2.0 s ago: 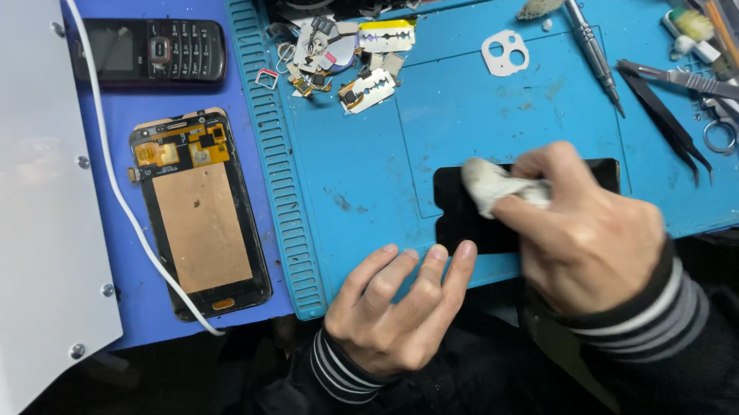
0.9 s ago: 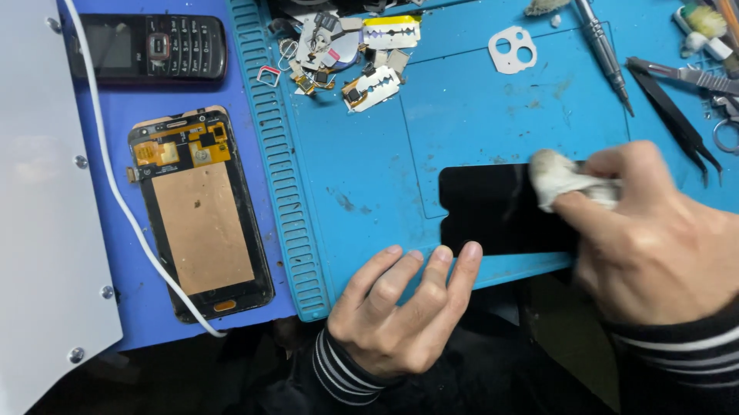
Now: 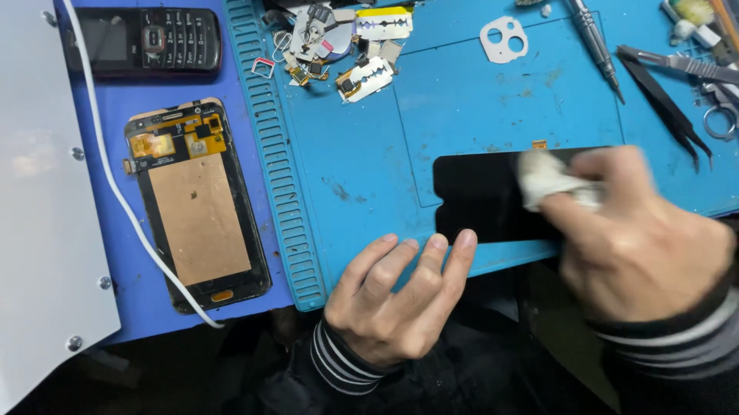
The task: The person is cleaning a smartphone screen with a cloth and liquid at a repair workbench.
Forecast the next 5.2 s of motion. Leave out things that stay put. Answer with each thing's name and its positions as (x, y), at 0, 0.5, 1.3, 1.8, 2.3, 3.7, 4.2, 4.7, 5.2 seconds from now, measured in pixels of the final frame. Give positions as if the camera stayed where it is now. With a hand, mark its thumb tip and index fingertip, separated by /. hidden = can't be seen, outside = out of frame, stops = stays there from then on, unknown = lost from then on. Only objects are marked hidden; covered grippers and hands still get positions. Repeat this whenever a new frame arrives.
crumpled white cleaning cloth: (551, 181) (486, 204) (562, 219) (491, 236) (481, 244) (485, 231) (544, 214) (477, 224) (500, 209)
left hand: (455, 242)/(471, 235) (450, 253)/(462, 244) (445, 248)/(451, 255) (445, 251)/(447, 261) (445, 252)/(449, 265) (447, 254)/(449, 265) (447, 252)/(459, 252) (449, 257)/(449, 260) (454, 263)/(444, 277)
right hand: (581, 217)/(541, 187) (531, 241)/(497, 213) (589, 280)/(541, 227) (534, 272)/(505, 240) (530, 274)/(494, 246) (545, 276)/(501, 235) (571, 251)/(534, 224) (527, 254)/(486, 224) (530, 258)/(500, 227)

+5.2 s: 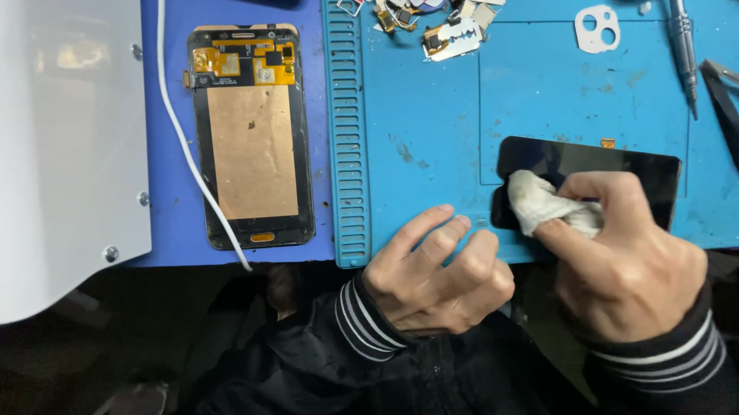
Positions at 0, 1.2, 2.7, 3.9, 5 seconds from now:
crumpled white cleaning cloth: (545, 203) (633, 248) (602, 252) (648, 224) (700, 238)
left hand: (502, 246)/(489, 259) (503, 245)/(489, 260) (484, 236)/(508, 240) stops
right hand: (566, 258)/(543, 221) (662, 317)/(625, 259) (632, 273)/(617, 243) (662, 251)/(646, 221) (688, 288)/(691, 233)

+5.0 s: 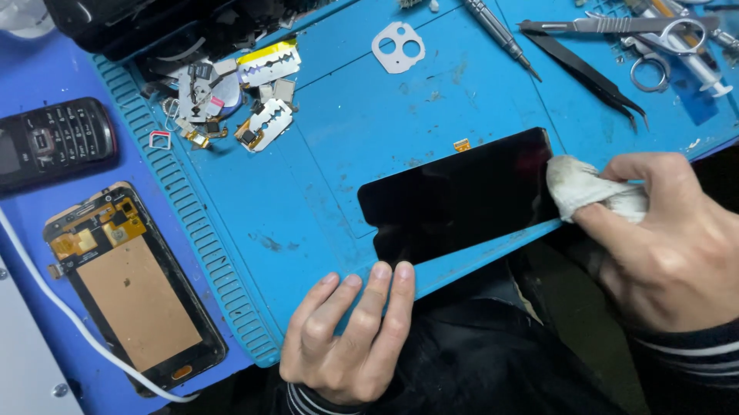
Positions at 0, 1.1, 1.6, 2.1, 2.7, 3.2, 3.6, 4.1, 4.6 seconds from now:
crumpled white cleaning cloth: (587, 189) (547, 191) (510, 189) (502, 173) (482, 174) (540, 158) (489, 177) (555, 156) (499, 180)
right hand: (602, 237)/(573, 189) (579, 215)/(555, 193) (555, 201)/(527, 185) (546, 178)/(523, 172) (541, 190)/(500, 173) (565, 198)/(529, 168) (544, 201)/(506, 180) (584, 183)/(551, 163) (555, 208)/(511, 182)

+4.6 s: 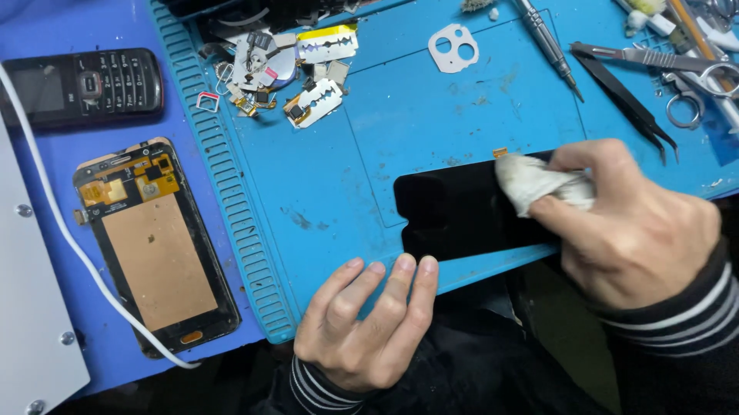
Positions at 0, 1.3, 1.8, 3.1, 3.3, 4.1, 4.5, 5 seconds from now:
crumpled white cleaning cloth: (537, 183) (574, 175) (506, 176) (473, 212) (556, 199) (471, 191) (475, 189) (463, 178)
right hand: (590, 220)/(551, 188) (603, 206)/(571, 179) (558, 203)/(518, 181) (522, 244)/(485, 218) (597, 251)/(552, 208) (503, 220)/(470, 199) (520, 226)/(484, 202) (508, 211)/(470, 195)

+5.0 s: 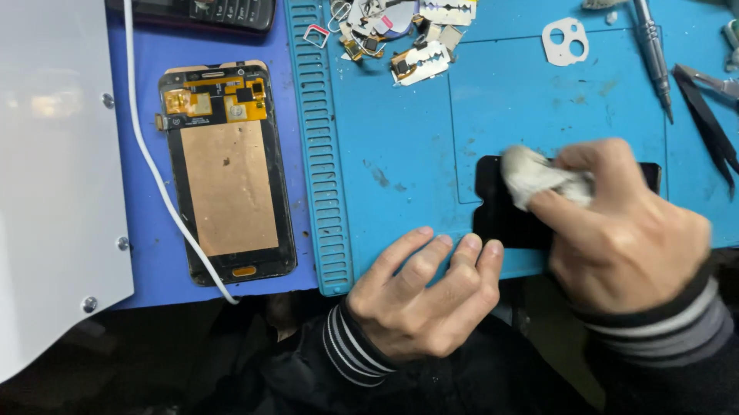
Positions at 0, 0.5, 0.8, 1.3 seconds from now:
crumpled white cleaning cloth: (538, 178) (524, 188) (524, 184) (528, 206)
right hand: (576, 220)/(543, 196) (550, 224)/(516, 198) (547, 209)/(518, 194) (562, 230)/(527, 207)

